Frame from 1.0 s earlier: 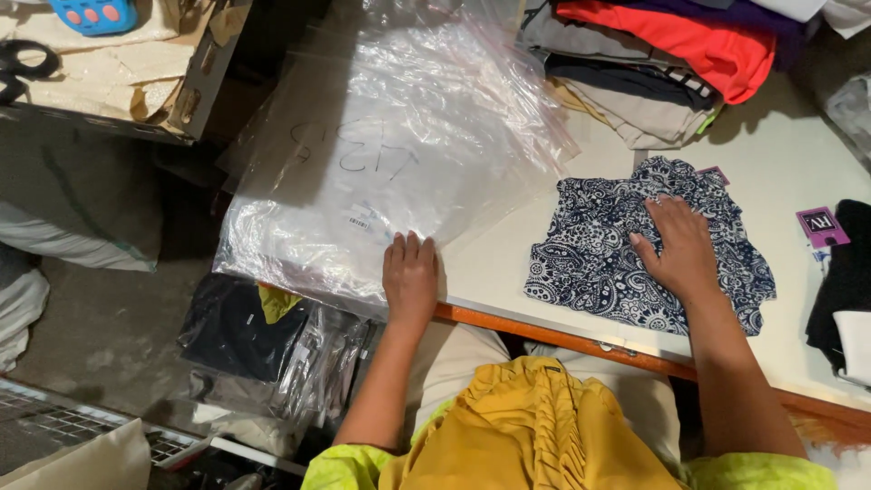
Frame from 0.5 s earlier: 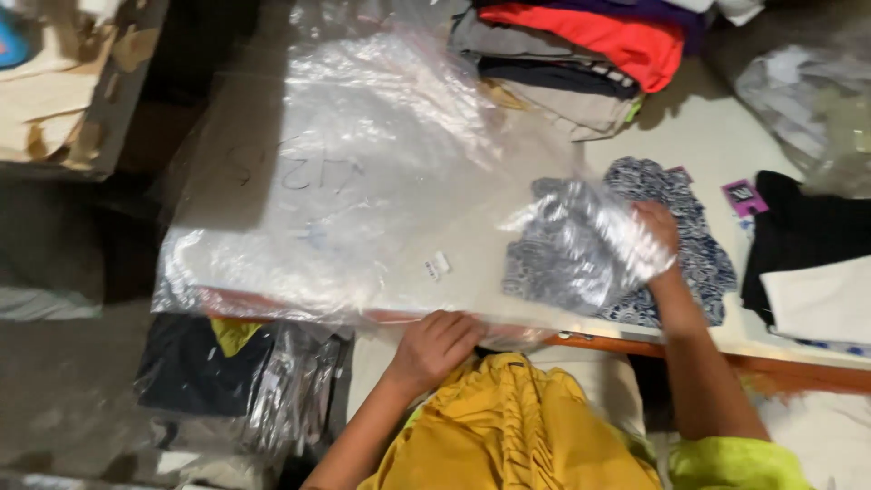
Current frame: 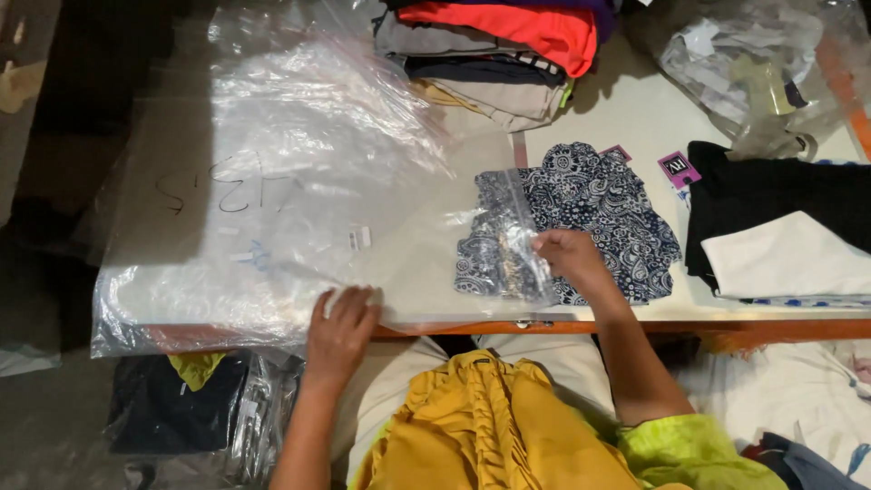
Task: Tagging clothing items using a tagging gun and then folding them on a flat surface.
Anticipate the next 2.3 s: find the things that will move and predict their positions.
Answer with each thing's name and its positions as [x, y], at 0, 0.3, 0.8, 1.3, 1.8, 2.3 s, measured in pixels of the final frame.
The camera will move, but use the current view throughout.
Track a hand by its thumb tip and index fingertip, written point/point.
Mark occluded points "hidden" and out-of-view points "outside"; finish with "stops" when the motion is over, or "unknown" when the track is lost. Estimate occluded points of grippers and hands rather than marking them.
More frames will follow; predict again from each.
clear plastic zip bag: [422, 231] [370, 236] [374, 240] [353, 240] [372, 233] [371, 231]
left hand: [370, 321]/[376, 307] [421, 284]/[426, 257] [473, 270]/[469, 268] [432, 254]/[439, 256] [386, 247]/[394, 247] [399, 248]/[404, 245]
right hand: [536, 244]/[530, 245] [482, 279]/[478, 278] [473, 291]/[478, 295] [473, 268]/[477, 270] [516, 239]/[525, 232] [479, 261]/[508, 227]

